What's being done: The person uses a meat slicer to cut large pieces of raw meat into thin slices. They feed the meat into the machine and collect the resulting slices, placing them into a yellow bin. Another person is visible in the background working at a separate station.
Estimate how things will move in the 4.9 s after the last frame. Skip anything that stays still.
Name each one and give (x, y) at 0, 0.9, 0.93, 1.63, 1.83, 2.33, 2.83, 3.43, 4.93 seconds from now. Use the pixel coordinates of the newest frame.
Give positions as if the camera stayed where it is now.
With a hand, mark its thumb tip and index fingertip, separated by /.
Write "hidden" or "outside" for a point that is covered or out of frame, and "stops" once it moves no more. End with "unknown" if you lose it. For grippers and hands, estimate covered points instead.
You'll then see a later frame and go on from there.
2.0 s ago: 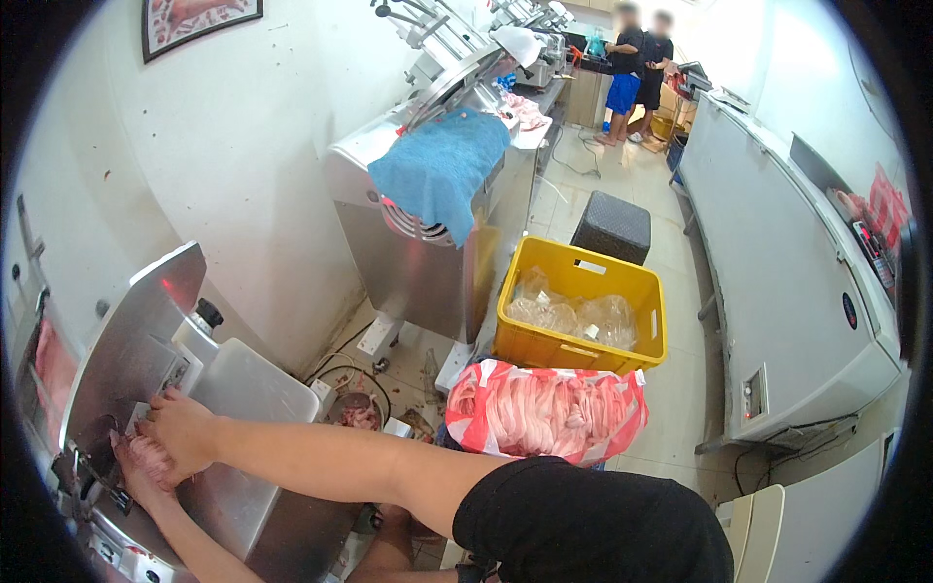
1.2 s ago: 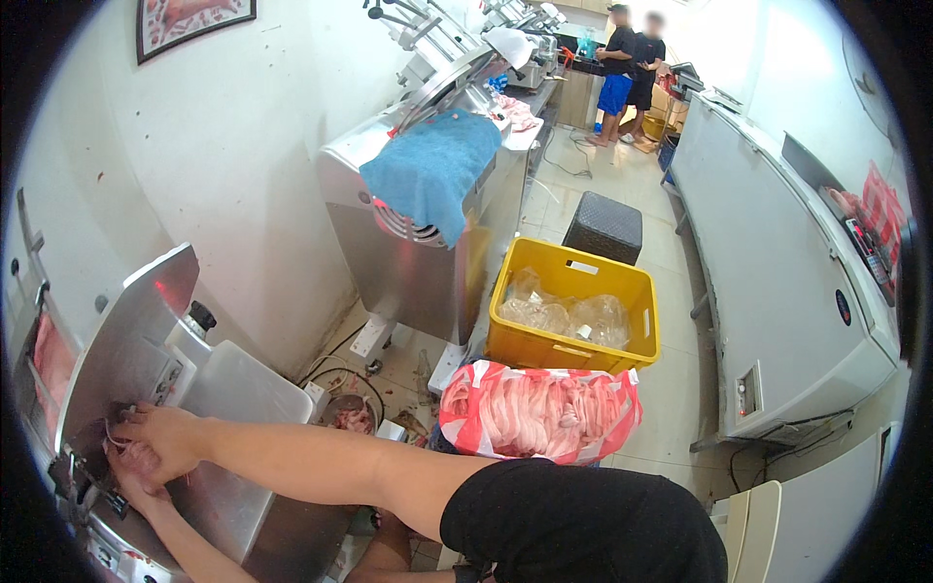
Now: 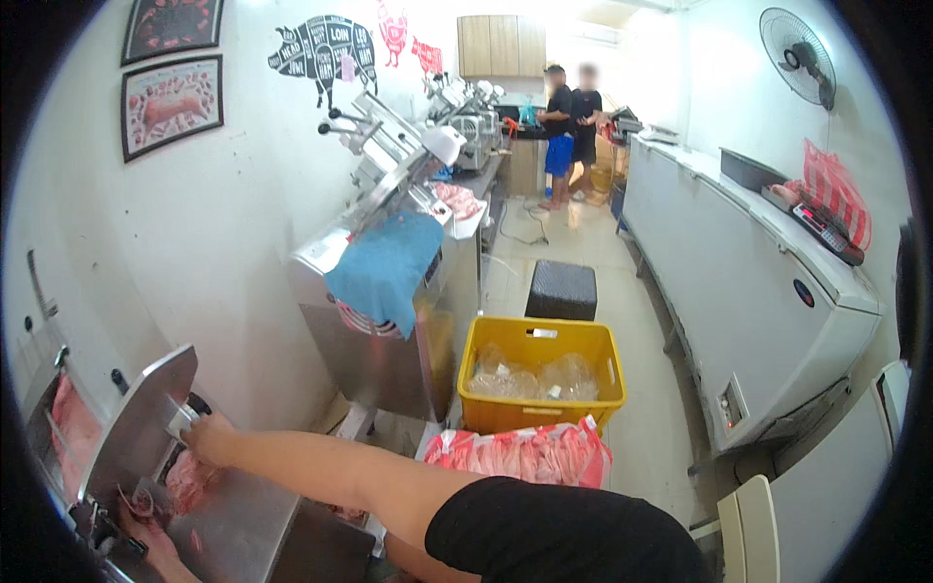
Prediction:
bunch of thin raw meat slices: (141, 503) (149, 508) (147, 513) stops
right hand: (203, 471)/(195, 437) (179, 535)/(158, 510) (175, 535)/(150, 505) (169, 534)/(144, 509) (170, 536)/(148, 516) (169, 541)/(129, 498) (174, 531)/(149, 505) (170, 543)/(137, 503) (159, 529)/(128, 491)

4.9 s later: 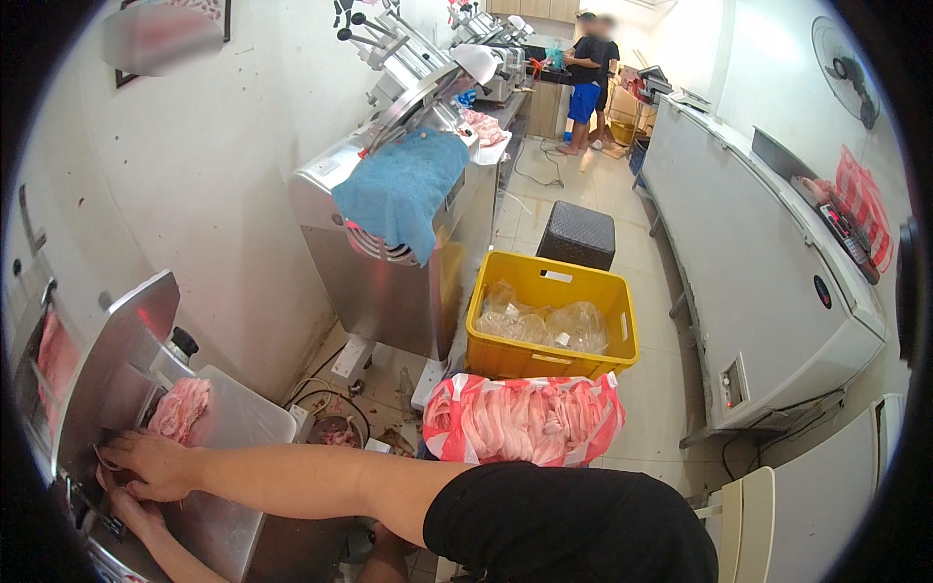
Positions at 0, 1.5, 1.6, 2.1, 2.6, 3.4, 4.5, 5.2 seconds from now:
right hand: (139, 493)/(106, 452) (143, 501)/(125, 476) (144, 496)/(134, 477) (159, 489)/(151, 474) (144, 500)/(109, 456) (160, 511)/(118, 471) (167, 501)/(148, 478) (159, 502)/(122, 468)

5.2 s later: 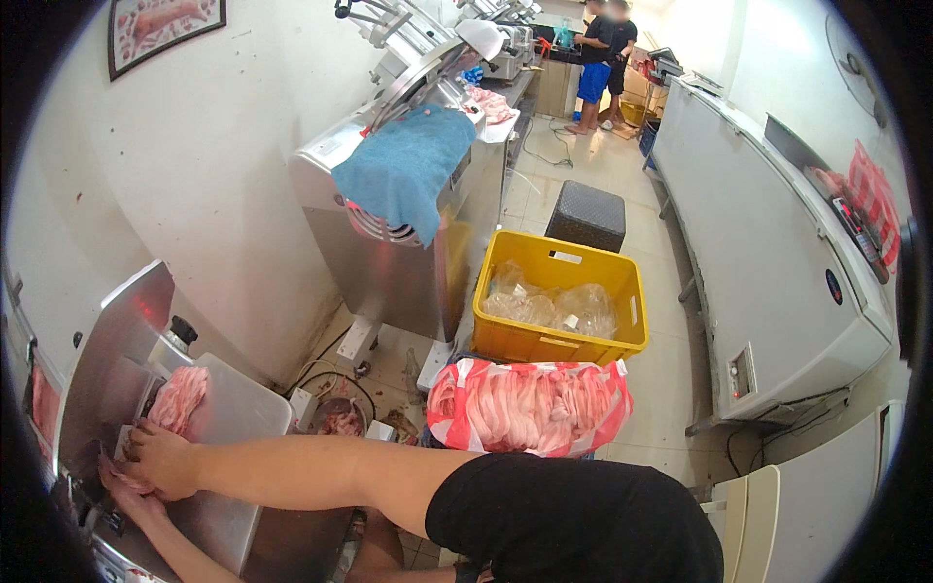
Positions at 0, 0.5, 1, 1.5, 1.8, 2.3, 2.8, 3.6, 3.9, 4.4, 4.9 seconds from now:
bunch of thin raw meat slices: (133, 480) (175, 439) (171, 437) (171, 431) (172, 431) (168, 430) (196, 407) stops
bunch of thin raw meat slices: hidden hidden (112, 439) (141, 465) (141, 463) (136, 453) (131, 472) stops
left hand: (103, 460)/(104, 443) (104, 455)/(108, 444) (104, 445)/(106, 429) (113, 445)/(110, 435) (113, 453)/(109, 442) (105, 455)/(104, 442) (115, 442)/(126, 425) (101, 452)/(110, 432) (109, 445)/(119, 431) (104, 459)/(110, 451) (105, 456)/(108, 439)
right hand: (161, 492)/(125, 459) (191, 430)/(197, 412) (188, 448)/(167, 425) (192, 450)/(167, 374) (195, 456)/(167, 382) (196, 455)/(171, 383) (177, 499)/(142, 472) (156, 491)/(113, 446) (152, 484)/(131, 460) (175, 490)/(156, 470) (159, 490)/(118, 455)

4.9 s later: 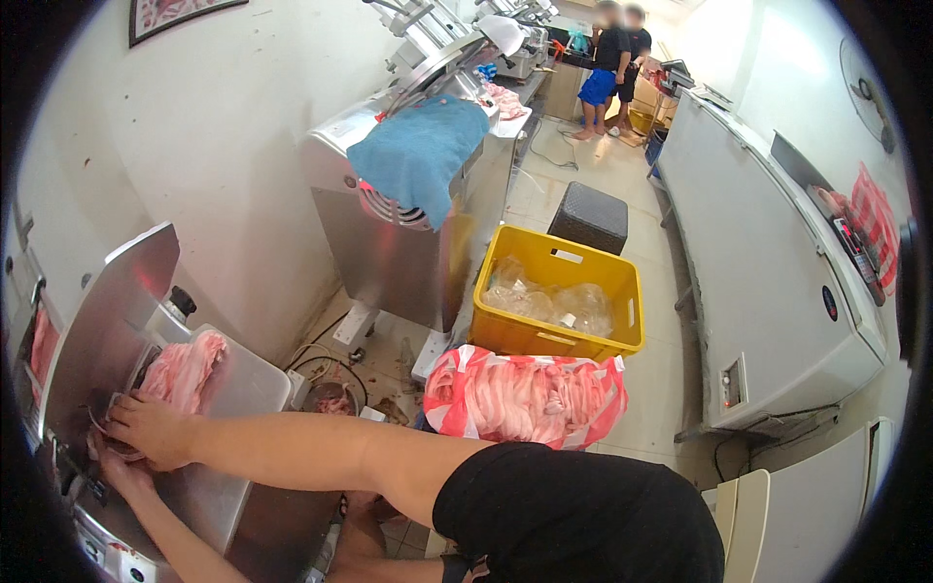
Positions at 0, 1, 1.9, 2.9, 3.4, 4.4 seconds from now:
right hand: (147, 465)/(108, 427) (149, 465)/(102, 409) (160, 461)/(149, 442) (156, 468)/(133, 436) (161, 465)/(154, 447) (169, 468)/(154, 444)

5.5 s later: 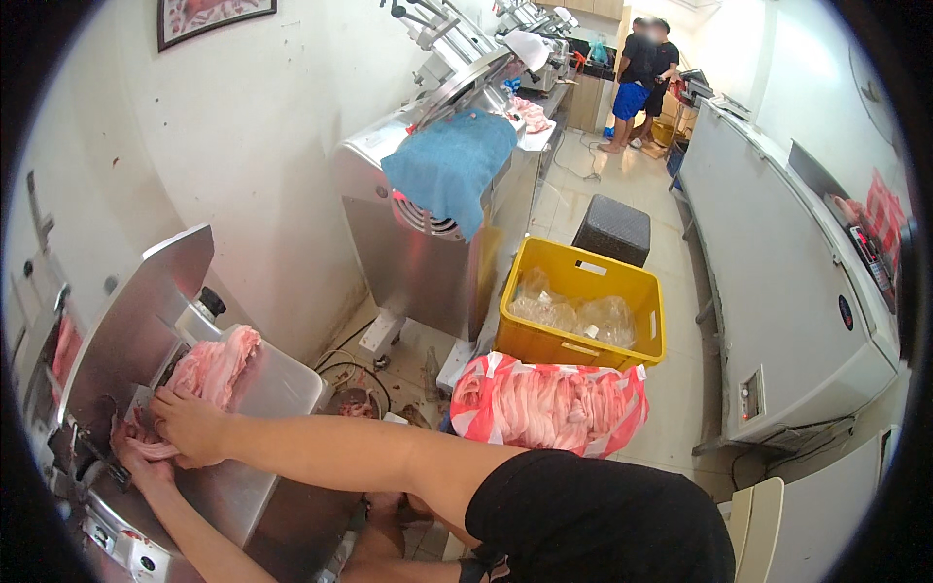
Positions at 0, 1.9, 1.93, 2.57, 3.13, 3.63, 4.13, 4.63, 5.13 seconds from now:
right hand: (185, 463)/(165, 430) (189, 463)/(164, 434) (188, 463)/(164, 433) (189, 466)/(148, 427) (183, 462)/(169, 434) (187, 468)/(149, 424) (185, 466)/(156, 429) (185, 465)/(149, 420) (186, 467)/(154, 426)

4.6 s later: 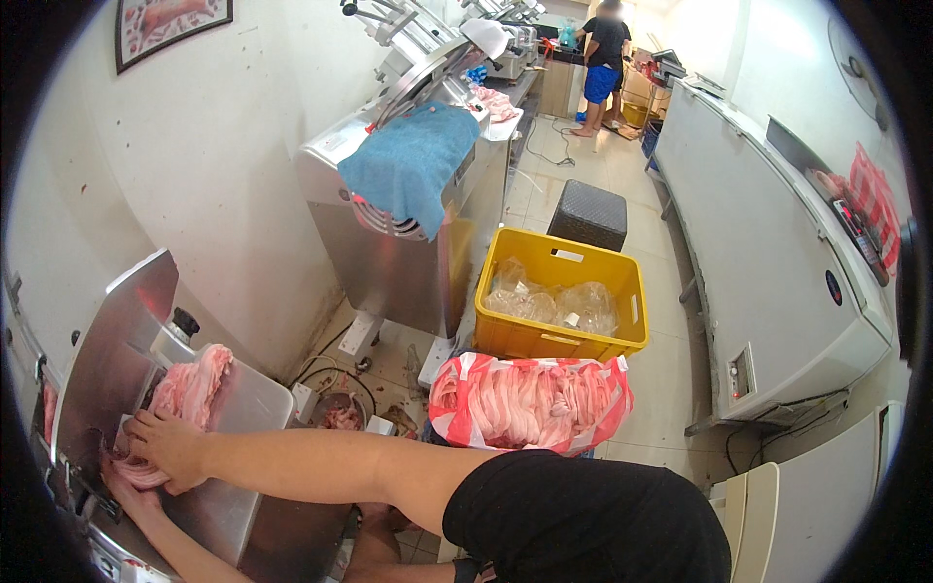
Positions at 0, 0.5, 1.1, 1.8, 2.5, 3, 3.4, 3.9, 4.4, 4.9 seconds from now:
bunch of thin raw meat slices: (138, 471) (139, 475) (136, 473) (138, 473) (140, 466) (138, 475) (135, 469) (138, 477) (185, 460) (183, 473)
right hand: (175, 491)/(135, 450) (176, 492)/(141, 455) (175, 492)/(139, 451) (178, 491)/(134, 450) (178, 489)/(132, 446) (178, 495)/(135, 450) (174, 486)/(152, 452) (176, 497)/(128, 458) (224, 465)/(205, 439) (194, 471)/(161, 456)

